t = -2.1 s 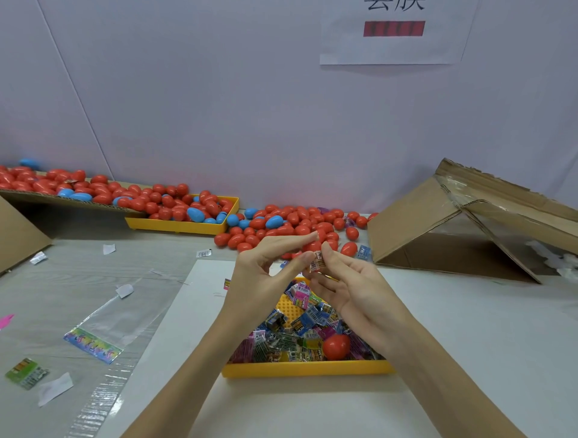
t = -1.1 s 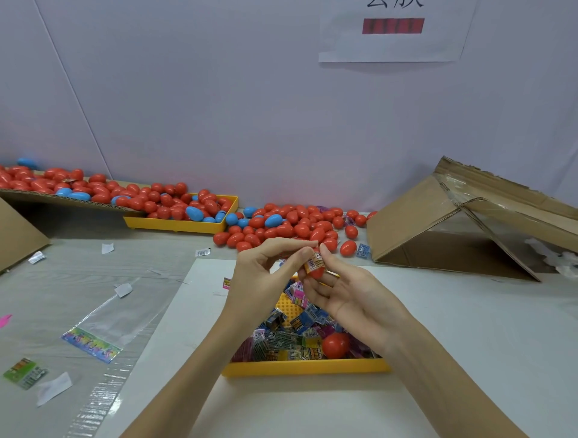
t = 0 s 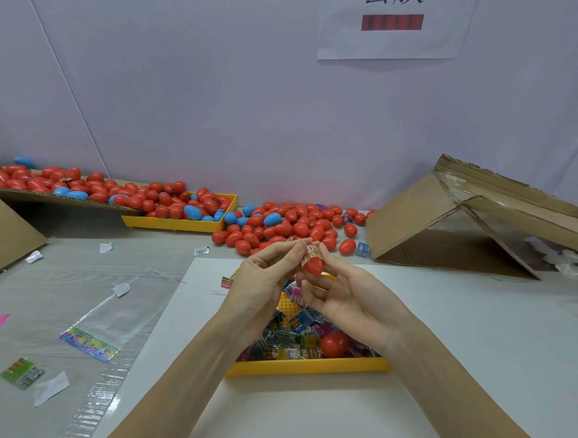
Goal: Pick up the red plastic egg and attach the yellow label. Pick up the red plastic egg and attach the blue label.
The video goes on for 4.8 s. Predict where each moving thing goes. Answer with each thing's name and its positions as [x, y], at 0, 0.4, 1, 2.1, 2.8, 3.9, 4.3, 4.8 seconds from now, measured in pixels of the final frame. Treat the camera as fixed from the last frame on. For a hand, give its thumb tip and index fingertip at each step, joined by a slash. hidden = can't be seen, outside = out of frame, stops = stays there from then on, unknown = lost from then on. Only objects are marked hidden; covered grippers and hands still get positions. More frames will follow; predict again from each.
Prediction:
red plastic egg: [312, 263] [296, 259] [309, 249] [310, 251] [377, 202] hidden hidden hidden
yellow printed label: [312, 255] [291, 258] [314, 243] [308, 250] [368, 201] hidden hidden hidden
red plastic egg: hidden hidden hidden hidden [299, 253] [299, 253] [299, 253] [297, 230]
left hand: [302, 243]/[312, 238] [290, 235]/[299, 257] [311, 261]/[306, 231] [308, 262]/[308, 234] [311, 277]/[313, 260] [298, 280]/[313, 280] [310, 281]/[313, 278] [290, 256]/[285, 231]
right hand: [316, 244]/[296, 249] [290, 273]/[293, 246] [323, 243]/[308, 239] [323, 249]/[314, 239] [369, 213]/[377, 192] [318, 251]/[304, 244] [303, 247]/[301, 241] [299, 231]/[294, 219]

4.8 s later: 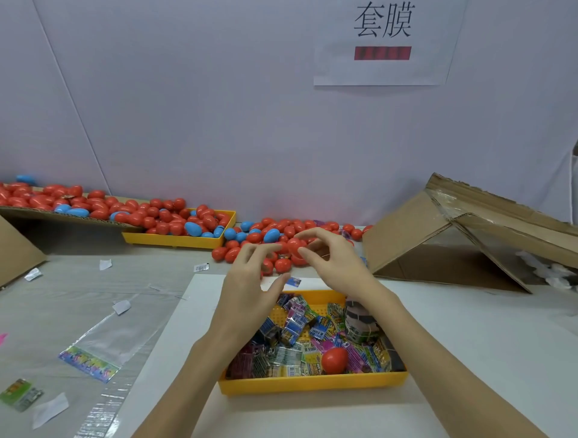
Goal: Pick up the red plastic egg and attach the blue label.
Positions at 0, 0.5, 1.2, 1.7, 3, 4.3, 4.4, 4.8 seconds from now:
red plastic egg: [297, 247] [303, 265] [311, 271] [301, 267] [283, 265] [275, 283] [270, 280] [262, 275]
blue printed label: hidden hidden hidden hidden [314, 276] [309, 269] [306, 269] [303, 259]
left hand: [290, 272]/[285, 248] [310, 279]/[303, 252] [310, 281]/[307, 259] [300, 272]/[306, 250] [291, 265]/[293, 257] [305, 276]/[304, 267] [304, 273]/[299, 268] [302, 266]/[295, 267]
right hand: [299, 247]/[294, 236] [304, 267]/[298, 251] [314, 251]/[303, 278] [312, 259]/[303, 259] [323, 269]/[324, 278] [313, 253]/[304, 260] [317, 249]/[305, 260] [316, 249]/[299, 257]

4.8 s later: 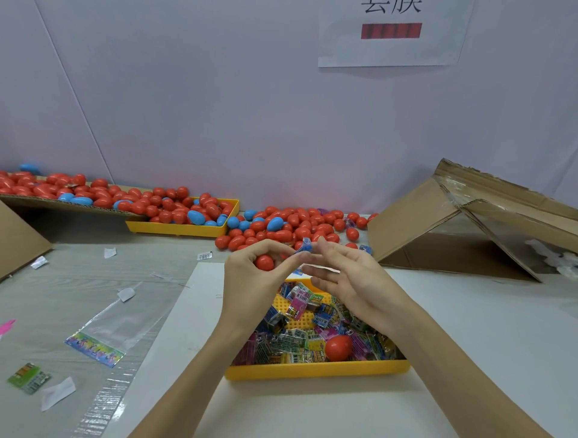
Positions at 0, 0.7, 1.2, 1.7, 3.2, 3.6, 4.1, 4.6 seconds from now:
red plastic egg: [265, 263] [296, 264] [286, 266] [271, 264] [303, 260] stops
blue printed label: [306, 247] [329, 254] [322, 256] [309, 265] [318, 250] stops
left hand: [305, 254]/[298, 255] [303, 273]/[306, 251] [282, 266]/[296, 264] [298, 260]/[299, 264] [305, 267]/[297, 233] [307, 270]/[305, 242] [308, 268]/[309, 245] [310, 268]/[309, 248]
right hand: [319, 237]/[302, 245] [329, 245]/[326, 243] [325, 245]/[330, 243] [312, 253]/[313, 253] [324, 247]/[320, 242] [321, 251]/[316, 249] stops

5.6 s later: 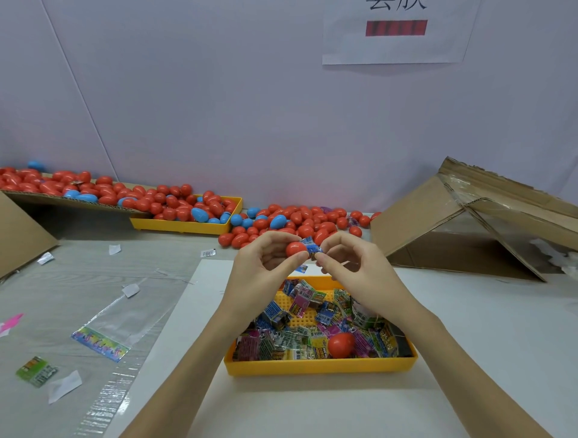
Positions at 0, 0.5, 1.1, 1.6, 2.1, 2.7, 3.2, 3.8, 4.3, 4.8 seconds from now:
red plastic egg: [297, 250] [294, 248] [310, 261] [303, 254] [300, 252] [303, 255] [304, 258] [306, 261] [307, 263] [306, 258]
blue printed label: [312, 247] [310, 245] [324, 249] [319, 251] [313, 246] [318, 244] [320, 251] stops
left hand: [307, 254]/[301, 238] [300, 245]/[298, 235] [311, 254]/[314, 248] [306, 248]/[310, 241] [308, 255]/[307, 237] [311, 259]/[306, 238] [311, 263]/[309, 242] [313, 266]/[311, 245] [315, 266]/[313, 248] [311, 259]/[309, 246]
right hand: [317, 256]/[320, 256] [322, 241]/[316, 243] [332, 238]/[328, 252] [326, 242]/[323, 252] [320, 250]/[320, 252] [325, 249]/[326, 247] [325, 252]/[321, 251] [329, 252]/[322, 252] [328, 254]/[321, 254] [328, 252]/[322, 261]

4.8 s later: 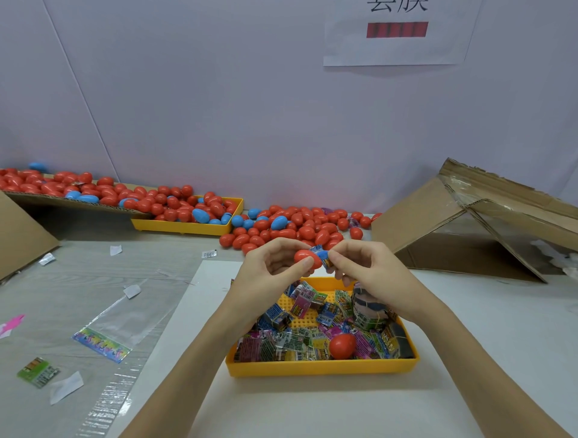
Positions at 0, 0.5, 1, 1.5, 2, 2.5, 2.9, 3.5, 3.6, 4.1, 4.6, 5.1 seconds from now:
red plastic egg: [307, 259] [299, 251] [302, 251] [304, 250] [302, 248] [304, 247] [309, 248] [311, 251] [312, 253] [317, 262] [311, 260] [309, 256]
blue printed label: [321, 255] [313, 246] [317, 247] [318, 246] [315, 246] [313, 252] [318, 256] [324, 251] [326, 250] [330, 257] [324, 258] [325, 250]
left hand: [312, 260]/[310, 247] [304, 253]/[304, 241] [309, 254]/[306, 240] [310, 255]/[307, 239] [309, 253]/[307, 239] [305, 256]/[304, 230] [311, 256]/[306, 231] [320, 264]/[307, 239] [321, 265]/[308, 240] [322, 270]/[317, 245] [314, 262]/[315, 242] [313, 263]/[311, 233]
right hand: [330, 253]/[324, 262] [325, 252]/[318, 251] [330, 250]/[321, 248] [322, 256]/[319, 257] [316, 257]/[315, 250] [317, 246]/[313, 241] [317, 248]/[311, 247] [328, 238]/[323, 238] [330, 238]/[323, 237] [331, 240]/[323, 243] [327, 239]/[320, 245] [326, 240]/[320, 250]

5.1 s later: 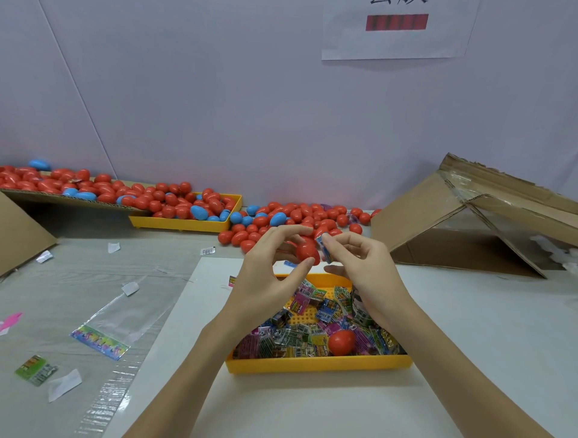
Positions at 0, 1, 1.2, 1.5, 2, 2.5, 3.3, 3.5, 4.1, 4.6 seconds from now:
left hand: [312, 259]/[310, 229] [308, 256]/[312, 233] [309, 259]/[315, 237] [308, 258]/[312, 236] [309, 259]/[312, 242] [311, 260]/[313, 241] [311, 259]/[312, 242] [311, 259]/[313, 241] [311, 259]/[312, 244] [305, 250]/[305, 231]
right hand: [325, 236]/[319, 246] [328, 237]/[316, 243] [325, 238]/[318, 248] [323, 239]/[317, 251] [322, 240]/[316, 254] [324, 241]/[318, 255] [325, 240]/[316, 256] [325, 239]/[315, 255] [324, 240]/[315, 257] [326, 240]/[316, 244]

